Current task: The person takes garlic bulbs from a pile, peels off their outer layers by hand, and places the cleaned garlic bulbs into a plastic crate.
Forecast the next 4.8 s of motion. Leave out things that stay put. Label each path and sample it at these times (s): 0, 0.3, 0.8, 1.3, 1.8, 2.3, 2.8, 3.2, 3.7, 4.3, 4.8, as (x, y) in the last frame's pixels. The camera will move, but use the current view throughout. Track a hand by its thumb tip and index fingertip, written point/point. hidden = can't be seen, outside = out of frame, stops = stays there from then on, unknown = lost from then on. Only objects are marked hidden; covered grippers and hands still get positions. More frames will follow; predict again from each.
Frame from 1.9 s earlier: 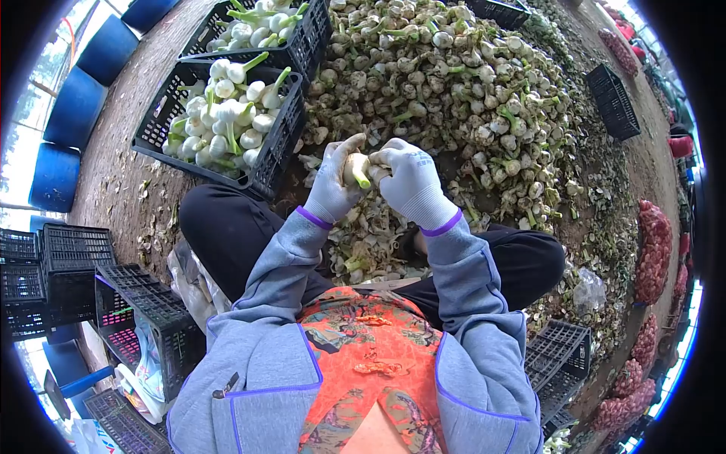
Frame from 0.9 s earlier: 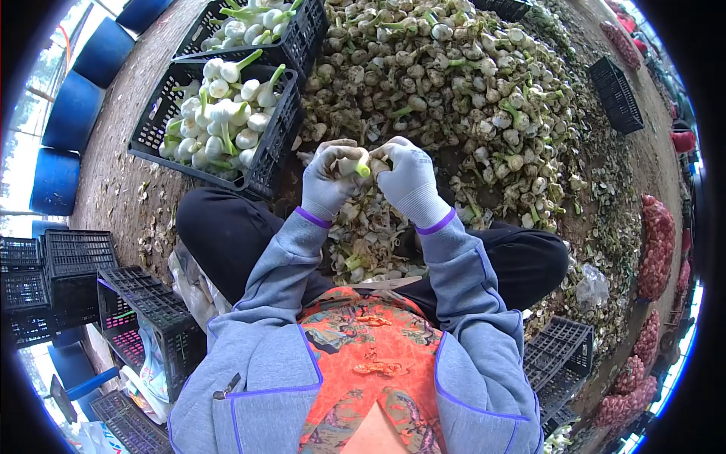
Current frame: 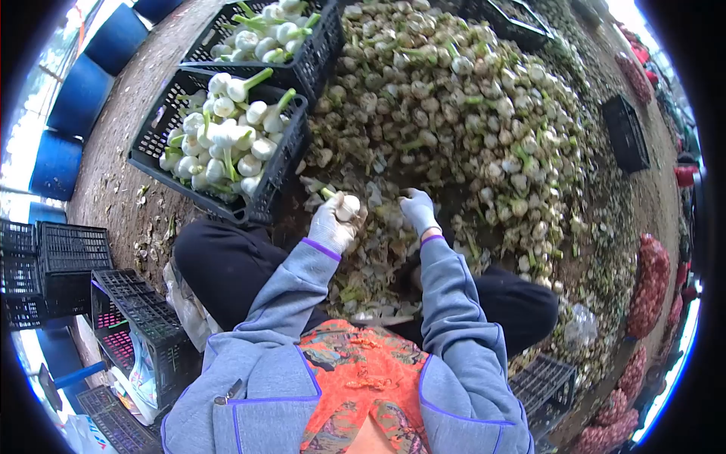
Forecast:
large garlic bulb with thick green stem: hidden hidden (384, 154) (361, 211) (357, 227) (358, 223) (353, 217) (350, 229) stops
left hand: (337, 192)/(344, 194) (257, 96)/(278, 84) (370, 171)/(348, 143) (381, 235)/(354, 184) (351, 236)/(352, 198) (368, 231)/(348, 197) (360, 234)/(350, 193) (366, 250)/(353, 195) (361, 247)/(346, 202) (375, 247)/(356, 202) (376, 247)/(352, 203)
right hand: (399, 198)/(403, 191) (405, 148)/(408, 138) (403, 140)/(396, 137) (378, 208)/(377, 190) (381, 233)/(379, 216) (385, 218)/(384, 206) (405, 203)/(402, 196) (375, 235)/(373, 212) (386, 217)/(388, 213) (362, 238)/(374, 207) (367, 233)/(369, 212)

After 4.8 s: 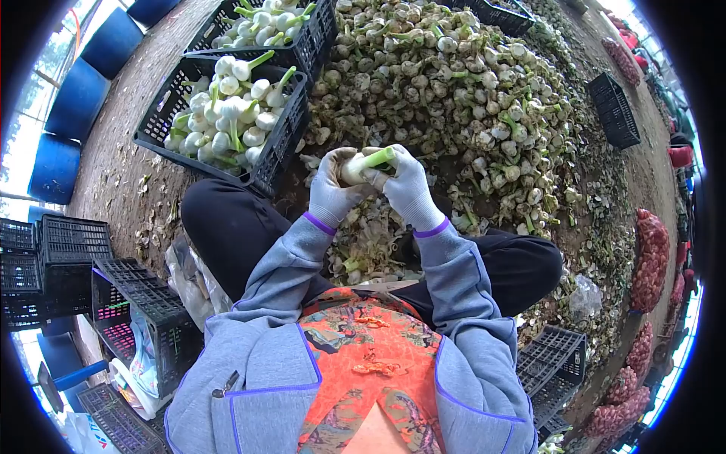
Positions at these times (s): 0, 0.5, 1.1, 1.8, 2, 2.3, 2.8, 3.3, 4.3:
large garlic bulb with thick green stem: (357, 169) (374, 163) (362, 164) (367, 170) (366, 171) (380, 180) (362, 163) stops
left hand: (378, 186)/(353, 150) (362, 173)/(352, 148) (363, 168)/(355, 145) (371, 173)/(368, 147) (381, 183)/(365, 146) (385, 205)/(385, 153) (379, 185)/(359, 140) stops
right hand: (369, 173)/(369, 154) (397, 163)/(391, 150) (387, 163)/(387, 153) (388, 169)/(385, 157) (391, 169)/(386, 163) (429, 145)/(422, 144) (384, 172)/(386, 163) (392, 166)/(395, 164) (386, 172)/(389, 171)

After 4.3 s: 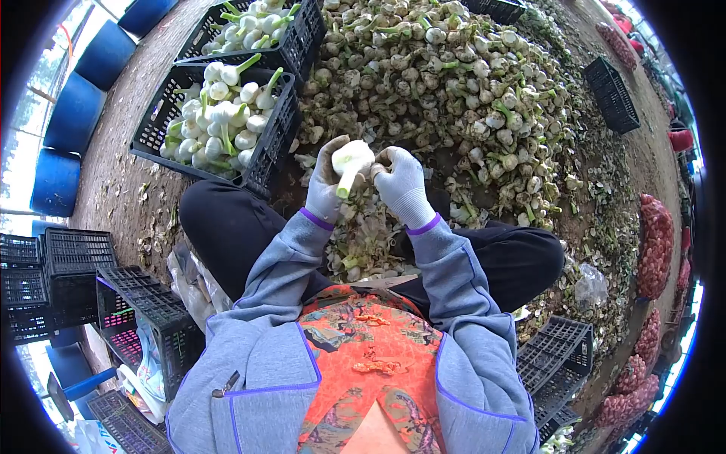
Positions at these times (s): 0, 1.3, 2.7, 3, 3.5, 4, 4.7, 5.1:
large garlic bulb with thick green stem: (353, 161) (354, 178) (321, 155) (331, 170) hidden hidden hidden hidden
small garlic bulb with thin green stem: hidden hidden hidden hidden hidden hidden (345, 111) (336, 128)
left hand: (364, 177)/(346, 138) (372, 194)/(354, 148) (291, 145)/(314, 127) (310, 156)/(326, 153) (276, 94)/(295, 86) (336, 135)/(338, 129) (341, 116)/(335, 99) (353, 152)/(319, 117)
right hand: (375, 167)/(378, 166) (375, 170)/(378, 165) (387, 171)/(386, 164) (373, 186)/(376, 177) (376, 148)/(378, 145) (356, 134)/(365, 125) (368, 112)/(351, 112) (356, 123)/(350, 117)

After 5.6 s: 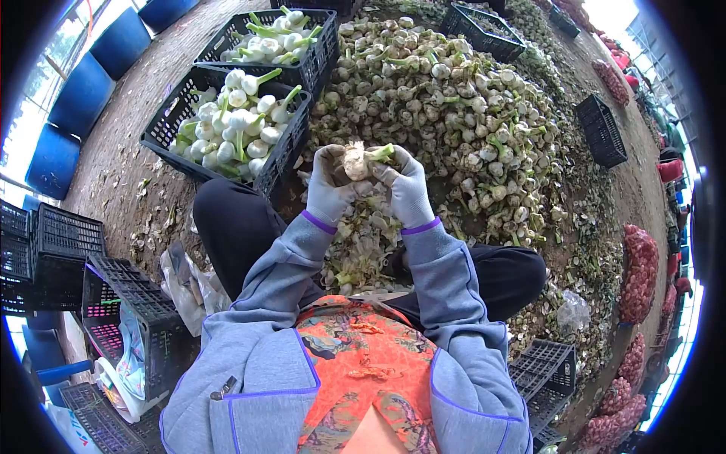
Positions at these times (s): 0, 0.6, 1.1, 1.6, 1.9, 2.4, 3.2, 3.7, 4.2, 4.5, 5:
small garlic bulb with thin green stem: (358, 162) (362, 165) (365, 170) (360, 171) (361, 171) (360, 183) (369, 177) (355, 180) (344, 175) (356, 172) (348, 184)
left hand: (368, 186)/(343, 150) (363, 176)/(351, 151) (365, 171)/(366, 164) (371, 178)/(361, 153) (365, 183)/(363, 151) (382, 201)/(367, 156) (364, 179)/(359, 166) (351, 168)/(352, 163) (317, 151)/(349, 142) (348, 165)/(350, 139) (339, 170)/(350, 170)
right hand: (374, 160)/(374, 151) (379, 168)/(379, 159) (386, 173)/(385, 167) (382, 174)/(380, 169) (415, 161)/(411, 157) (377, 181)/(376, 173) (392, 168)/(397, 167) (408, 167)/(412, 169) (397, 174)/(402, 164) (372, 177)/(371, 159) (399, 159)/(394, 155)

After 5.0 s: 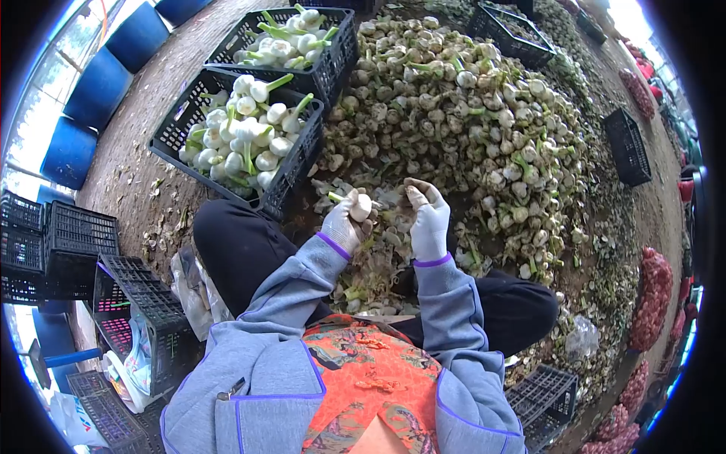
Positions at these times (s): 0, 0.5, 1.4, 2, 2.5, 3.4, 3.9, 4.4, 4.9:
small garlic bulb with thin green stem: (358, 207) (269, 39) hidden hidden hidden hidden hidden hidden hidden
garlic bulb with long green stem: hidden hidden hidden hidden (287, 165) (313, 178) (345, 234) (347, 213) (361, 213)
left hand: (349, 191)/(362, 191) (267, 39)/(283, 35) (321, 92)/(327, 80) (296, 119)/(295, 110) (225, 137)/(223, 114) (337, 178)/(334, 152) (370, 239)/(352, 183) (354, 218)/(344, 178) (352, 197)/(366, 196)
right hand: (414, 187)/(408, 182) (411, 184)/(406, 178) (390, 165)/(394, 162) (336, 162)/(337, 154) (340, 188)/(344, 178) (360, 177)/(356, 163) (375, 202)/(372, 185) (381, 209)/(379, 183) (388, 210)/(386, 197)

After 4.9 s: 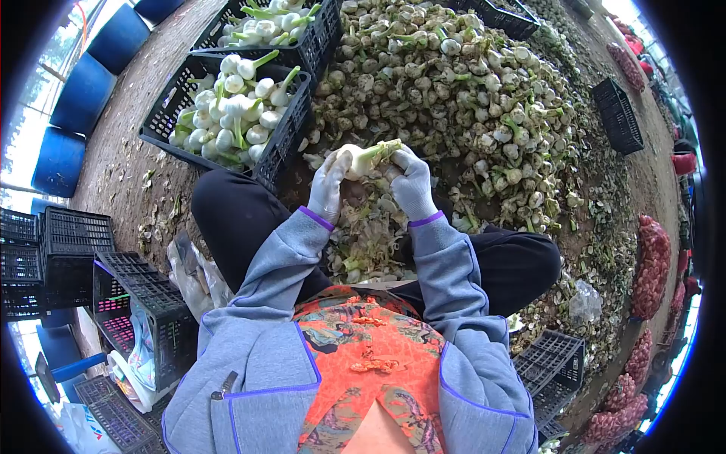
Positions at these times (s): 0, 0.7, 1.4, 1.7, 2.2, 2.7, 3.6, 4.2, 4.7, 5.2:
garlic bulb with long green stem: (355, 161) (357, 160) (356, 161) (364, 167) (357, 170) (358, 166) (358, 169) (289, 123) (253, 87) (253, 87)
left hand: (345, 153)/(359, 154) (374, 172)/(355, 142) (366, 165)/(355, 141) (373, 191)/(368, 147) (375, 187)/(362, 143) (373, 174)/(357, 148) (346, 159)/(356, 145) (255, 125)/(279, 109) (258, 144)/(278, 131) (295, 137)/(304, 129)
right hand: (382, 166)/(378, 153) (382, 164)/(379, 151) (390, 164)/(384, 153) (409, 157)/(410, 149) (381, 177)/(380, 166) (386, 172)/(387, 169) (375, 173)/(375, 161) (389, 192)/(396, 183) (324, 154)/(326, 141) (298, 130)/(310, 125)

